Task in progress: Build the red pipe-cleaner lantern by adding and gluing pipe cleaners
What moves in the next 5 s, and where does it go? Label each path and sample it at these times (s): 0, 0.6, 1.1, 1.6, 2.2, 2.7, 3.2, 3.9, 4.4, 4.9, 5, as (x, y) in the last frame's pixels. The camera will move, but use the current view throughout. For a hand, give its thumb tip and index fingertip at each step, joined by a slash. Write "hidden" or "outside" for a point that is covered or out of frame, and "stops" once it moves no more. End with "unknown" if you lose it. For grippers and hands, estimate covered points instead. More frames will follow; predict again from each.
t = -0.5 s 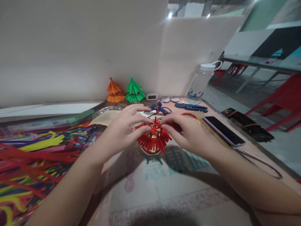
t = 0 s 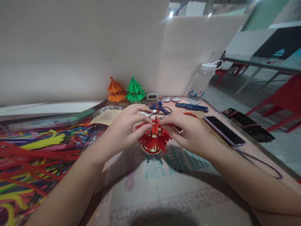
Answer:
red pipe-cleaner lantern: (153, 137) (153, 137) (153, 134) (159, 140) stops
long red pipe cleaner: hidden hidden (165, 117) (196, 143) (199, 148) hidden hidden hidden hidden (210, 159) (210, 159)
left hand: (150, 124)/(151, 126) (152, 131)/(154, 133) (148, 142)/(149, 108) (155, 156)/(160, 113) (156, 154)/(162, 116) (160, 142)/(162, 139) (160, 139)/(161, 139) (158, 137)/(159, 139) (158, 136)/(159, 138) (158, 135)/(159, 133) (158, 135)/(159, 133)
right hand: (166, 126)/(160, 127) (166, 125)/(162, 125) (171, 119)/(167, 120) (168, 119)/(169, 120) (167, 120)/(167, 122) (167, 133)/(164, 134) (167, 137)/(165, 139) (167, 135)/(163, 136) (167, 135)/(164, 137) stops

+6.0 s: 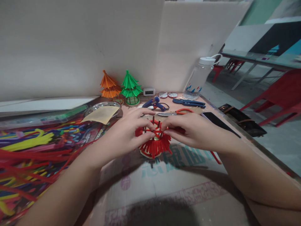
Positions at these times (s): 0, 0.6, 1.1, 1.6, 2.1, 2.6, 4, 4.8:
red pipe-cleaner lantern: (154, 140) (154, 139) (157, 140) (153, 137) (149, 132) (149, 133) (148, 130) (150, 130)
long red pipe cleaner: (214, 155) (216, 154) (212, 150) (207, 153) (193, 142) hidden hidden hidden
left hand: (154, 133)/(156, 135) (155, 131)/(155, 134) (163, 134)/(165, 132) (149, 145)/(153, 111) (149, 139)/(149, 107) (150, 131)/(149, 131) (150, 134)/(152, 107) (150, 128)/(152, 123)
right hand: (165, 133)/(163, 135) (165, 132)/(162, 133) (168, 127)/(165, 129) (170, 127)/(171, 129) (168, 116)/(168, 119) (162, 120)/(159, 122) (163, 118)/(158, 122) (161, 120)/(156, 123)

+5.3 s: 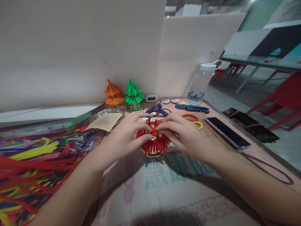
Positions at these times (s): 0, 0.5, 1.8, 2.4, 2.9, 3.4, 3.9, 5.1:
red pipe-cleaner lantern: (153, 139) (154, 139) (154, 139) (153, 140) (153, 140) (154, 140) (154, 140) (155, 147)
left hand: (153, 134)/(153, 135) (150, 129)/(153, 133) (151, 130)/(153, 134) (147, 132)/(151, 133) (148, 131)/(151, 137) (149, 133)/(151, 136) (155, 132)/(162, 124) (161, 131)/(161, 132)
right hand: (162, 130)/(155, 131) (162, 131)/(155, 132) (160, 132)/(159, 133) (161, 132)/(159, 133) (161, 132)/(159, 133) (160, 132)/(159, 133) (164, 130)/(163, 131) (195, 118)/(187, 117)

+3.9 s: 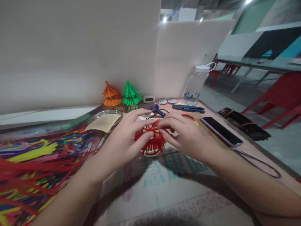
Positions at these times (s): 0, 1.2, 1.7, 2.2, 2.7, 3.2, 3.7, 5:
long red pipe cleaner: hidden (171, 121) (187, 156) (184, 129) (176, 128) (195, 164) (207, 162) (194, 175)
scissors with yellow and red handles: (188, 117) (188, 117) (179, 122) (198, 113) (185, 145) (196, 174) hidden (181, 132)
left hand: (151, 131)/(158, 123) (157, 130)/(157, 131) (140, 116)/(138, 120) (126, 108)/(124, 118) (123, 104)/(123, 110) (159, 128)/(150, 130) (159, 130)/(153, 133) (126, 119)/(130, 118)
right hand: (160, 130)/(159, 130) (187, 117)/(180, 117) (182, 125)/(179, 120) (191, 119)/(190, 110) (173, 144)/(167, 125) (172, 159)/(159, 131) unknown

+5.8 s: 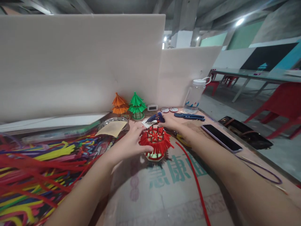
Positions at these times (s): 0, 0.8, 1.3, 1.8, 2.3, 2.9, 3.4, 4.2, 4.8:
blue hot glue gun: (158, 118) hidden (177, 123) (171, 128) (169, 129) (165, 129) (165, 129) (169, 128) (173, 124)
left hand: (154, 147)/(151, 132) (145, 134)/(142, 129) (152, 137)/(152, 138) (152, 137)/(150, 139) (154, 138)/(152, 138) (154, 138)/(152, 139) (154, 138)/(152, 139) (154, 138)/(151, 139) (137, 125)/(141, 126)
right hand: (158, 123)/(158, 118) (176, 125)/(173, 123) (178, 136)/(183, 140) (175, 139)/(175, 136) (175, 139)/(175, 138) (173, 139)/(171, 133) (172, 139)/(169, 131) (174, 138)/(173, 139) (179, 132)/(182, 134)

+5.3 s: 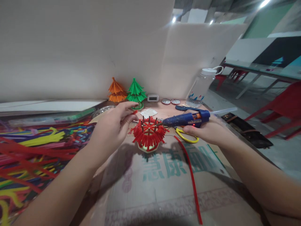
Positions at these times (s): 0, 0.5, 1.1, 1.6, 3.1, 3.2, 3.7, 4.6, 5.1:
short red pipe-cleaner piece: hidden hidden hidden hidden (134, 114) (136, 115) (144, 122) (159, 118) hidden
blue hot glue gun: (188, 119) (188, 120) (188, 120) (188, 120) (159, 107) (158, 108) (160, 112) stops
left hand: (132, 116)/(137, 106) (136, 117)/(136, 114) (136, 119)/(138, 120) (136, 119)/(137, 119) (131, 115)/(132, 117) (132, 116)/(132, 118) (144, 122)/(144, 123) (151, 136)/(145, 109) (147, 134)/(147, 115)
right hand: (179, 127)/(177, 119) (178, 127)/(176, 119) (178, 129)/(176, 124) (178, 128)/(176, 117) (158, 110)/(159, 108) (157, 112)/(158, 110) (173, 104)/(170, 104) (162, 116)/(159, 119) (158, 121)/(160, 121)

